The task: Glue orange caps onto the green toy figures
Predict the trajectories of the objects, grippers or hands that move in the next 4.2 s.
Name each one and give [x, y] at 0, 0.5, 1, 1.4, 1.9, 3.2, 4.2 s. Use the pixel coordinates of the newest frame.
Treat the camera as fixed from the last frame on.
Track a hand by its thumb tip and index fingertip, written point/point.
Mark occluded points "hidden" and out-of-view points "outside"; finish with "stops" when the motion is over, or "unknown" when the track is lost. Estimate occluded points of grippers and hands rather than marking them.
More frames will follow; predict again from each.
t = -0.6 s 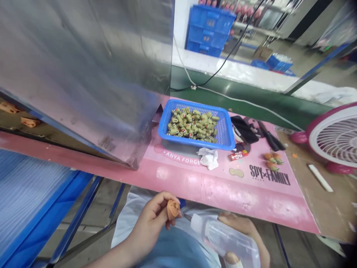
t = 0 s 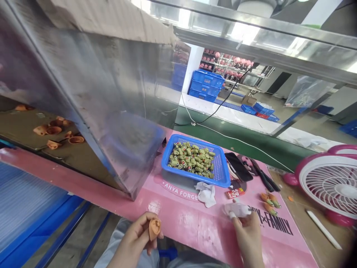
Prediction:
orange cap: [155, 229] [160, 231] [155, 232] [165, 231] [174, 240] [176, 243] [176, 255]
green toy figure: hidden hidden [197, 157] [190, 223] [186, 242] [187, 247] [186, 260]
left hand: [161, 222]/[160, 224] [164, 223]/[164, 229] [159, 224]/[161, 229] [169, 227]/[170, 228] [174, 237]/[178, 238] [177, 239]/[179, 246] [177, 238]/outside
right hand: [231, 210]/[239, 205] [204, 175]/[205, 176] [194, 158]/[194, 154] [190, 229]/[191, 213] [189, 257]/[186, 237] [195, 256]/[185, 242] outside/[185, 254]

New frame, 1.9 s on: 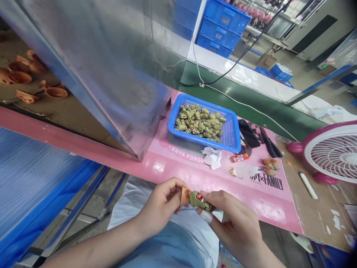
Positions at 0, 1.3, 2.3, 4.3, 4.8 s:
orange cap: [185, 197] [187, 198] [190, 209] [195, 199] [190, 195]
green toy figure: [200, 200] [198, 202] [200, 214] [205, 201] [203, 202]
left hand: [186, 194]/[188, 195] [188, 196]/[190, 201] [190, 196]/[189, 219] [188, 200]/[194, 202] [192, 195]/[191, 186]
right hand: [202, 210]/[201, 197] [205, 208]/[197, 199] [205, 220]/[202, 211] [205, 206]/[204, 202] [206, 207]/[204, 198]

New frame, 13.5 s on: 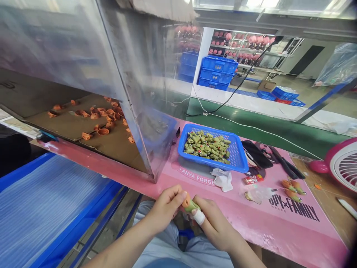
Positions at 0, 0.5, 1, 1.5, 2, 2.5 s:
orange cap: [186, 201] [183, 171] [182, 196] [192, 196] [196, 217] [201, 220]
green toy figure: [192, 208] [186, 177] [190, 204] [200, 205] [207, 219] [215, 219]
left hand: [187, 191]/[183, 205] [175, 178]/[175, 182] [183, 187]/[177, 198] [101, 198]/[97, 202] [188, 222]/[194, 220] [190, 219]/[194, 212]
right hand: [191, 209]/[194, 219] [185, 179]/[185, 183] [187, 206]/[194, 213] [199, 207]/[202, 215] [216, 223]/[205, 207] [221, 228]/[214, 213]

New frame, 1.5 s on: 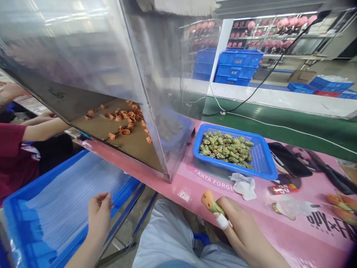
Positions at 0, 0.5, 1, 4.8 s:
clear plastic glue bottle: [291, 209] [291, 209] [291, 209] outside
orange cap: [208, 199] [224, 230] [232, 234] [326, 211]
green toy figure: [216, 209] [223, 224] [230, 225] [331, 218]
left hand: [123, 190]/[120, 193] [204, 226]/[211, 225] [206, 223]/[210, 216] [213, 246]/[223, 247]
right hand: [216, 211]/[219, 219] [235, 231]/[223, 213] [242, 238]/[234, 221] outside

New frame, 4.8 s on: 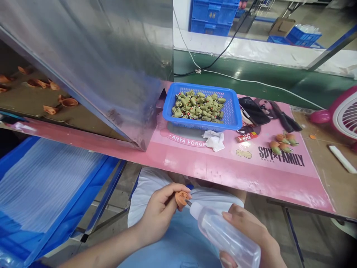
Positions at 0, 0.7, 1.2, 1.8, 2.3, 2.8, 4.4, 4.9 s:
clear plastic glue bottle: [226, 234] [222, 229] [220, 228] [219, 227] [218, 228] [222, 229] hidden hidden

